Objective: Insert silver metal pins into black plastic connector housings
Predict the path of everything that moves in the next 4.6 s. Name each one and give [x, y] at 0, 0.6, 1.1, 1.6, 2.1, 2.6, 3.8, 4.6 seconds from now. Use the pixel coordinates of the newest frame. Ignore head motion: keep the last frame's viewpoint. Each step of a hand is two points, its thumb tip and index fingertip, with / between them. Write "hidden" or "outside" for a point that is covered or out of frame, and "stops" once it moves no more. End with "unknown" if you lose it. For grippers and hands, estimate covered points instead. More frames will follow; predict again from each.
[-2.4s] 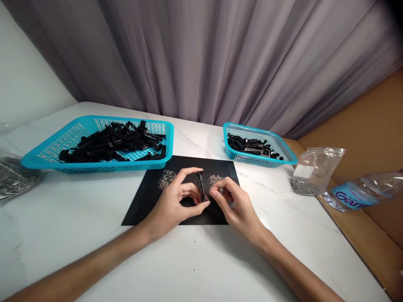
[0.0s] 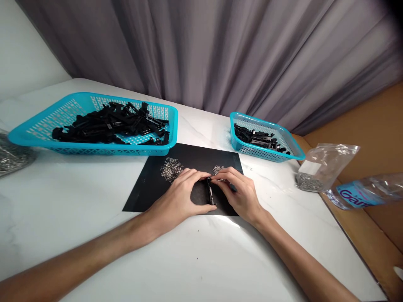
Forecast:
black plastic connector housing: [210, 191] [209, 191] [209, 190] [208, 191] [199, 193] [195, 192] [194, 194] [183, 168]
left hand: [214, 203]/[211, 181] [213, 202]/[214, 179] [214, 203]/[212, 176] [214, 204]/[212, 178] [201, 207]/[203, 181] [197, 207]/[199, 179] [196, 213]/[199, 181] [183, 178]/[190, 154]
right hand: [218, 180]/[212, 181] [218, 181]/[213, 181] [226, 181]/[219, 181] [228, 176]/[224, 180] [217, 130]/[212, 134] [221, 130]/[217, 136] [142, 130]/[148, 128] [219, 177]/[218, 170]

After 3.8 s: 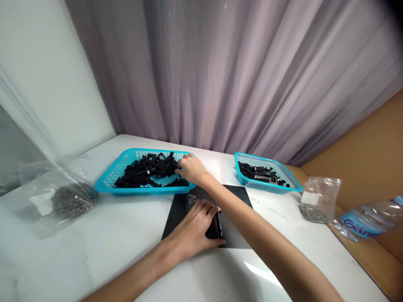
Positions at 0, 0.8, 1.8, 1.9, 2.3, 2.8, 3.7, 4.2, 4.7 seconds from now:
black plastic connector housing: [219, 225] [210, 201] [219, 210] [219, 210] [219, 210] [221, 213] [221, 214] [225, 219] [231, 222]
thin silver metal tool: hidden hidden [260, 205] [261, 205] [261, 204] [262, 202] [263, 203] [255, 210] [259, 219]
left hand: [222, 244]/[222, 213] [211, 210]/[215, 190] [221, 220]/[221, 198] [222, 221]/[221, 199] [222, 221]/[222, 198] [223, 225]/[224, 202] [225, 227]/[224, 203] [229, 234]/[227, 206] [235, 237]/[232, 207]
right hand: [176, 171]/[179, 169] [238, 209]/[236, 202] [250, 204]/[245, 204] [248, 204]/[246, 207] [249, 199]/[247, 201] [250, 202]/[248, 205] [251, 202]/[250, 204] [242, 209]/[238, 208] [241, 210]/[239, 204]

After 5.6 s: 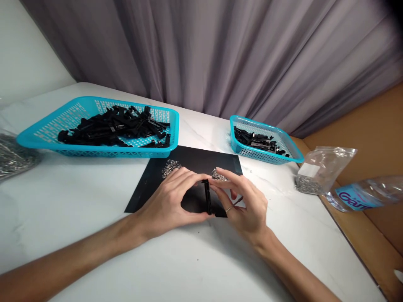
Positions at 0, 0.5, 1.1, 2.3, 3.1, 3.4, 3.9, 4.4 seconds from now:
thin silver metal tool: [234, 204] [239, 197] [231, 202] hidden hidden [233, 179] [230, 185] [221, 184]
left hand: [212, 210]/[212, 180] [211, 210]/[211, 181] [210, 205]/[211, 179] [208, 203]/[209, 178] [207, 215]/[213, 188] [209, 216]/[216, 188] [208, 217]/[214, 188] [209, 217]/[211, 187]
right hand: [219, 186]/[218, 170] [219, 184]/[221, 163] [219, 181]/[216, 175] [220, 189]/[212, 170] [210, 186]/[212, 186] [208, 185]/[213, 186] [233, 174]/[223, 187] [223, 177]/[217, 184]

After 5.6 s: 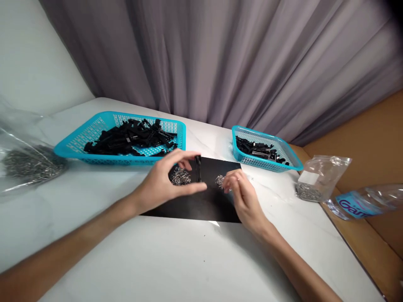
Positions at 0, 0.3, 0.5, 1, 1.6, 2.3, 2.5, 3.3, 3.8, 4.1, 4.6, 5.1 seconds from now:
black plastic connector housing: [199, 169] [177, 146] [183, 153] [200, 182] [201, 184] [203, 194] [203, 195] [203, 186] [200, 190] [202, 187] [229, 161] hidden
thin silver metal tool: hidden hidden [203, 198] hidden hidden [221, 202] [221, 203] [223, 194] [217, 201] [236, 187] hidden hidden
left hand: [205, 185]/[202, 156] [187, 156]/[175, 136] [193, 166]/[182, 143] [202, 195]/[206, 166] [200, 191]/[208, 168] [201, 200]/[212, 181] [200, 199]/[212, 182] [203, 201]/[206, 176] [199, 202]/[203, 177] [203, 201]/[204, 176] [202, 177]/[197, 155] [153, 148]/[151, 147]
right hand: [232, 178]/[222, 187] [195, 204]/[185, 191] [200, 194]/[194, 196] [210, 190]/[209, 189] [205, 197]/[202, 199] [203, 207]/[207, 206] [200, 207]/[206, 208] [216, 196]/[212, 201] [211, 199]/[204, 207] [234, 177]/[225, 196] [236, 167]/[230, 166] [254, 161]/[248, 164]

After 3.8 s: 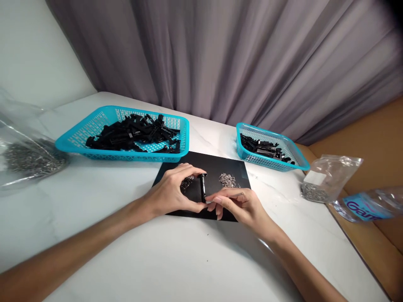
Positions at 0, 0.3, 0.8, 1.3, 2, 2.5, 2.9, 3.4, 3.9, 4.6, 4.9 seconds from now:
black plastic connector housing: [203, 188] [205, 185] [234, 159] hidden hidden hidden hidden hidden hidden hidden hidden
black plastic connector housing: hidden hidden hidden hidden [158, 143] [157, 123] [197, 179] [199, 177] [204, 181] stops
thin silver metal tool: [222, 200] [242, 185] hidden hidden [214, 197] [193, 212] [206, 206] hidden hidden hidden [221, 191]
left hand: [202, 200]/[206, 174] [206, 199]/[207, 173] [205, 174]/[200, 152] [155, 144]/[152, 142] [162, 151]/[163, 146] [160, 114]/[149, 113] [203, 163]/[197, 173] [200, 156]/[203, 166] [207, 161]/[202, 171] [207, 197]/[211, 170] [206, 195]/[210, 167]
right hand: [215, 198]/[207, 205] [240, 174]/[229, 194] [241, 165]/[235, 163] [260, 159]/[253, 162] [209, 190]/[203, 188] [186, 208]/[178, 193] [204, 190]/[198, 194] [218, 180]/[216, 181] [217, 185]/[215, 189] [211, 190]/[208, 192] [211, 190]/[210, 194]

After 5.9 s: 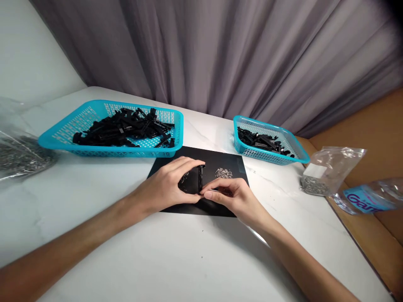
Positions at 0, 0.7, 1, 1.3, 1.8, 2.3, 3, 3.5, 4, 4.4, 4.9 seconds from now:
thin silver metal tool: [216, 192] [214, 196] hidden hidden hidden hidden [224, 194] [224, 191] [225, 188] [225, 186] hidden
left hand: [198, 191]/[206, 166] [199, 195]/[206, 178] [201, 195]/[205, 170] [204, 194]/[204, 166] [202, 188]/[201, 162] [202, 188]/[201, 163] [202, 190]/[204, 166] [205, 194]/[214, 166] [206, 196]/[215, 167] [208, 198]/[215, 167] [205, 192]/[213, 166]
right hand: [205, 194]/[201, 196] [197, 200]/[201, 202] [209, 189]/[208, 194] [215, 178]/[213, 187] [237, 195]/[224, 189] [232, 205]/[220, 197] [221, 191]/[216, 195] [211, 192]/[210, 197] [218, 186]/[219, 193] [217, 187]/[216, 192] [205, 196]/[205, 200]

